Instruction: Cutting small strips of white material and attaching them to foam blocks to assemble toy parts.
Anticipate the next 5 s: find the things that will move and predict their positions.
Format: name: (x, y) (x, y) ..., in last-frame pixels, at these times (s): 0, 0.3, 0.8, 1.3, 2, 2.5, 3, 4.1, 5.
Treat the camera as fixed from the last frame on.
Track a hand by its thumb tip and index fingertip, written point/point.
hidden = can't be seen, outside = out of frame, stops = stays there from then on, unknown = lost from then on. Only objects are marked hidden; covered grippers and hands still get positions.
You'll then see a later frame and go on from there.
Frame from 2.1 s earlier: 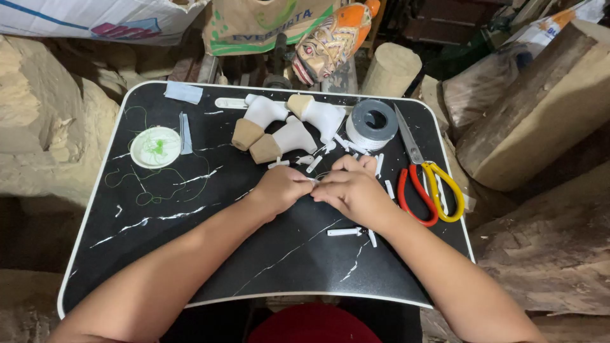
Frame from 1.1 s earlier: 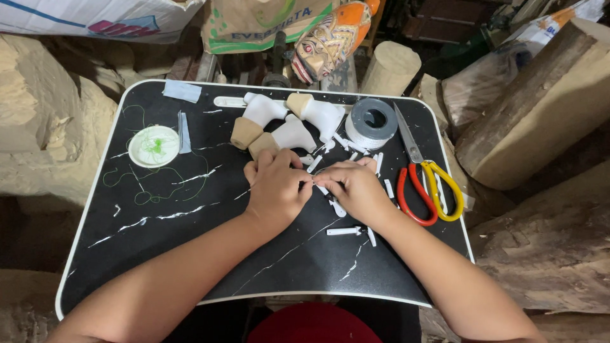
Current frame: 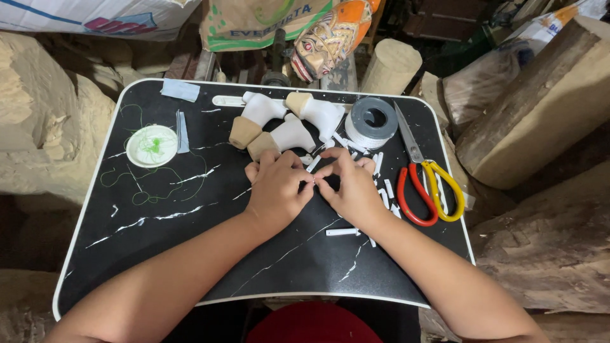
left hand: (317, 171)/(301, 181) (317, 175)/(302, 182) (318, 179)/(303, 183) (317, 183)/(305, 183) (312, 184)/(307, 185) (318, 180)/(303, 186) (319, 178)/(300, 191) (314, 171)/(302, 187) (321, 175)/(303, 180)
right hand: (318, 183)/(322, 158) (324, 187)/(320, 158) (323, 192)/(322, 179) (323, 186)/(321, 185) (316, 179)/(320, 173) (317, 179)/(318, 166) (316, 182)/(322, 163) (319, 181)/(329, 158) (314, 187)/(325, 169)

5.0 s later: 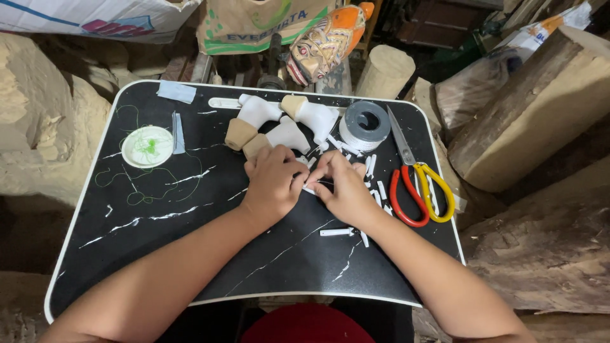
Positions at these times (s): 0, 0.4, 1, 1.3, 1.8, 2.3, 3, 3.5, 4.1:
white jointed puppet limb with string: (309, 189) (312, 186) (318, 186) (313, 175) stops
left hand: (315, 176)/(297, 180) (296, 185)/(306, 180) (306, 187)/(309, 176) (314, 185)/(302, 189) (312, 183)/(305, 179) (315, 181)/(310, 170) (321, 176)/(316, 175) (315, 168)/(314, 167) (307, 164)/(308, 147)
right hand: (309, 188)/(319, 170) (314, 187)/(320, 171) (328, 197)/(328, 190) (316, 192)/(328, 150) (314, 181)/(323, 186) (322, 173)/(327, 171) (322, 190)/(325, 177) (321, 180)/(324, 171) (324, 176)/(323, 168)

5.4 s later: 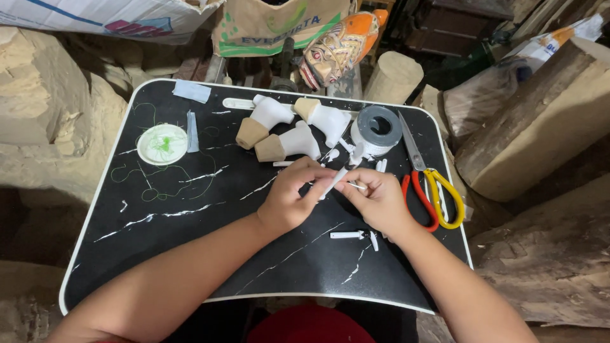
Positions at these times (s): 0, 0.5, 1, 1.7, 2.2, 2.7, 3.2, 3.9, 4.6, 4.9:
white jointed puppet limb with string: (334, 182) (341, 175) (334, 179) (328, 190) (329, 186) (326, 201) (341, 193) (333, 195) (339, 195) (335, 203)
left hand: (332, 178)/(336, 174) (335, 186)/(334, 171) (319, 176)/(316, 179) (324, 183)/(334, 158) (329, 175)/(334, 173) (332, 180)/(333, 177) (333, 182)/(332, 172) (326, 173)/(326, 179) (325, 178)/(325, 177) (326, 182)/(323, 183)
right hand: (338, 186)/(337, 182) (342, 184)/(342, 182) (340, 182)/(339, 179) (336, 186)/(333, 185) (339, 183)/(351, 158) (330, 185)/(326, 174) (331, 169)/(331, 164) (328, 188)/(325, 184) (335, 179)/(330, 177) (334, 177)/(331, 177)

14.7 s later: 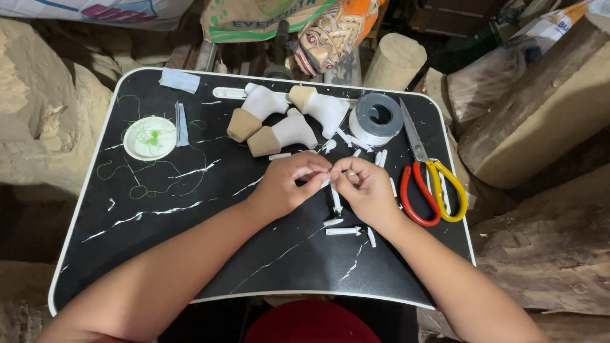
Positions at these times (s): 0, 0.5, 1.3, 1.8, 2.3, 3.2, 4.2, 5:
white jointed puppet limb with string: (335, 198) (336, 201) (335, 199) (333, 201) (334, 202) (336, 210) (339, 177) (331, 163)
left hand: (328, 174)/(331, 169) (324, 177)/(328, 174) (325, 175)/(327, 173) (325, 180)/(327, 175) (328, 182)/(328, 180) (334, 188)/(336, 187) (331, 180)/(336, 170) (313, 162)/(318, 168)
right hand: (333, 176)/(332, 177) (332, 178)/(330, 178) (333, 174)/(332, 174) (332, 174)/(331, 174) (338, 173)/(337, 176) (341, 182)/(342, 184) (359, 170)/(358, 152) (339, 177)/(338, 169)

